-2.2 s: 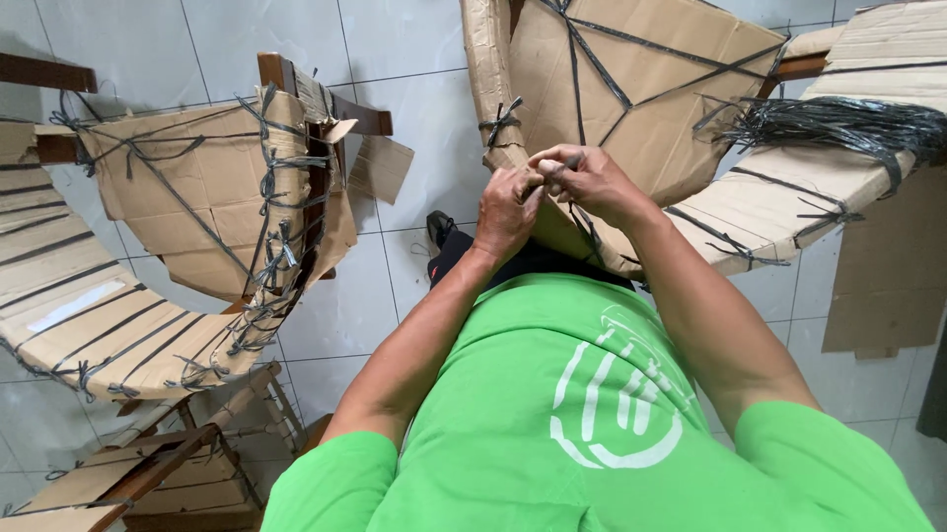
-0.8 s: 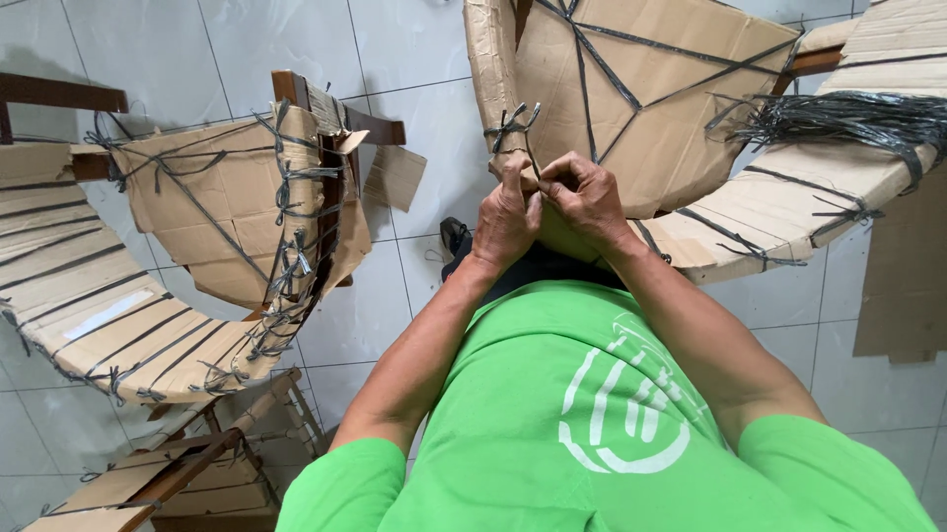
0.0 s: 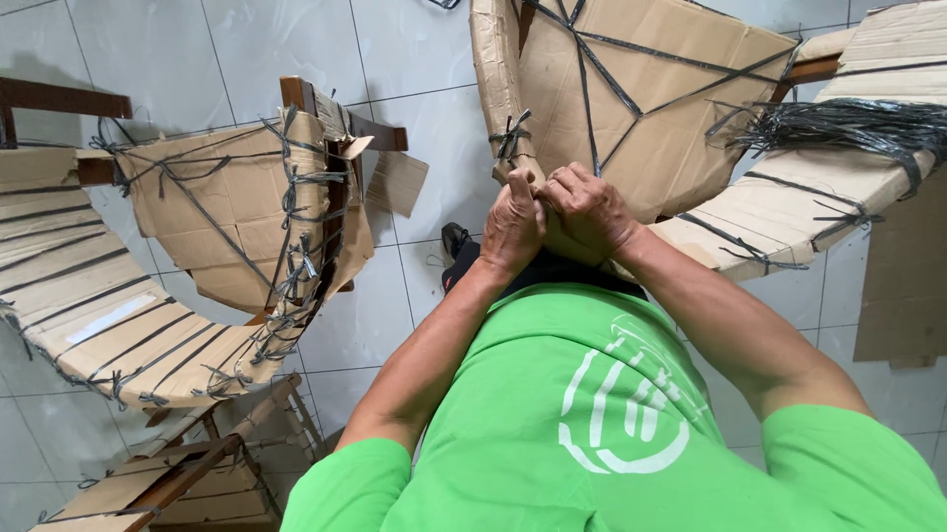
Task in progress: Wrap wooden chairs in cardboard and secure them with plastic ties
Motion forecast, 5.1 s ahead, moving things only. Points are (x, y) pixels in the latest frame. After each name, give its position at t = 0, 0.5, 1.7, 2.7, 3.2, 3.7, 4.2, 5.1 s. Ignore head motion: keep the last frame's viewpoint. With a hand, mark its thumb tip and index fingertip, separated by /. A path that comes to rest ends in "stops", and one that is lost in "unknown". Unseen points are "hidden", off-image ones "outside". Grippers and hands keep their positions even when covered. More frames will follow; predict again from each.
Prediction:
left hand: (535, 204)/(530, 176) (534, 199)/(534, 194) (474, 272)/(462, 268) (472, 390)/(468, 386) (501, 434)/(499, 437) (641, 330)/(634, 320) (656, 334)/(649, 324) (897, 312)/(903, 251)
right hand: (543, 194)/(545, 197) (547, 192)/(544, 199) (648, 155)/(642, 148) (642, 295)/(642, 281) (928, 216)/(943, 197) outside outside outside

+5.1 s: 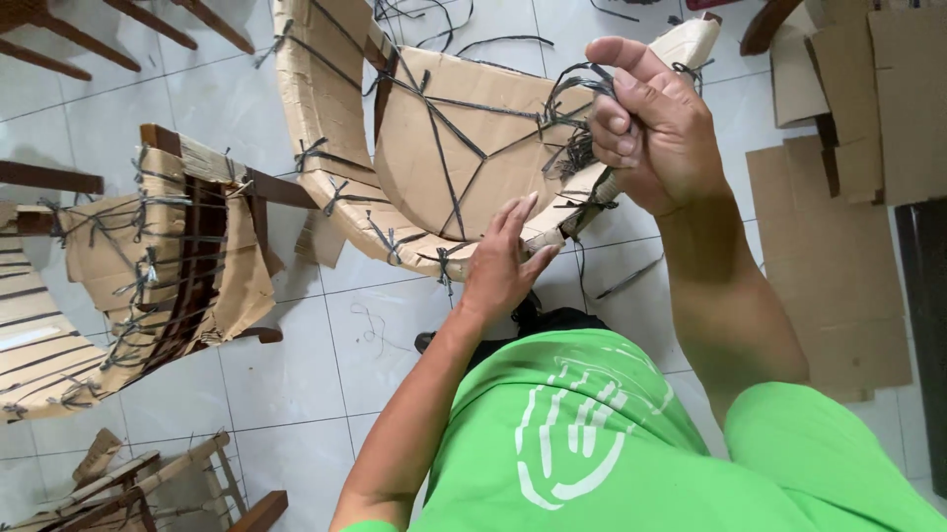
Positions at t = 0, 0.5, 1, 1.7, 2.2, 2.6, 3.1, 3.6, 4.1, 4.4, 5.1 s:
long black plastic tie strand: (570, 86) (531, 176) (523, 181) (440, 235) (351, 283) (392, 291) (420, 305) (385, 322) (381, 314) (395, 309) (397, 286)
left hand: (551, 253)/(531, 198) (491, 254)/(499, 261) (373, 283)/(393, 299) (282, 283)/(305, 288) (318, 284)/(340, 288) (352, 297)/(351, 289) (421, 311)/(443, 326) (349, 312)/(372, 307) (335, 315)/(355, 306) (355, 313)/(367, 317) (358, 295)/(373, 295)
right hand: (622, 76)/(595, 48) (578, 13)/outside outside (561, 83)/(559, 48) (372, 300)/(365, 292) (394, 283)/(415, 290) (410, 283)/(439, 298) (413, 325)/(421, 339) (415, 310)/(429, 335) (431, 300)/(435, 319) (434, 282)/(439, 294)

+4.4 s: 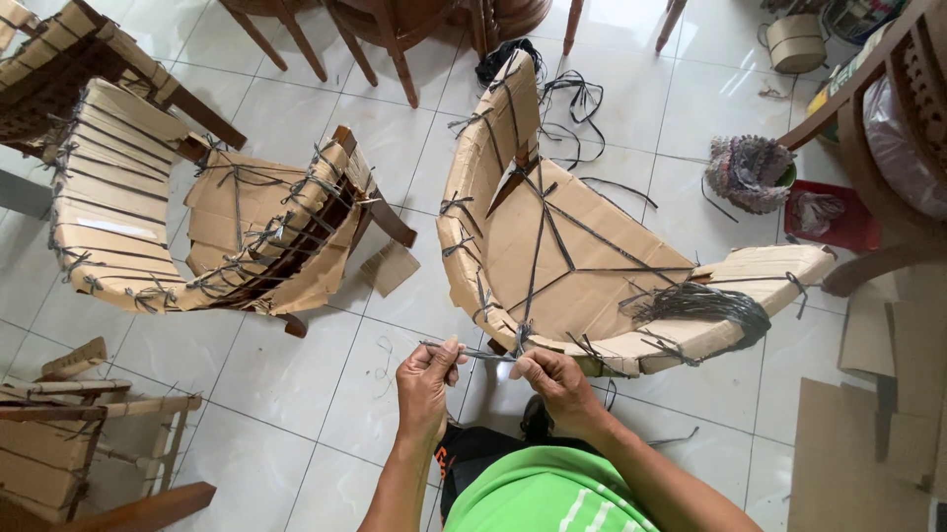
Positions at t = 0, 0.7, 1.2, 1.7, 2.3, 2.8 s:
long black plastic tie strand: (485, 355) (498, 336) (488, 329) (410, 321) (391, 302) (381, 302)
left hand: (452, 341)/(458, 350) (465, 327)/(475, 333) (463, 320)/(469, 321) (352, 294)/(356, 326) (317, 292)/(323, 302) (293, 294)/(298, 316)
right hand: (520, 361)/(513, 380) (530, 348)/(527, 360) (525, 334)/(521, 347) (476, 323)/(475, 346) (484, 302)/(483, 322) (475, 282)/(468, 315)

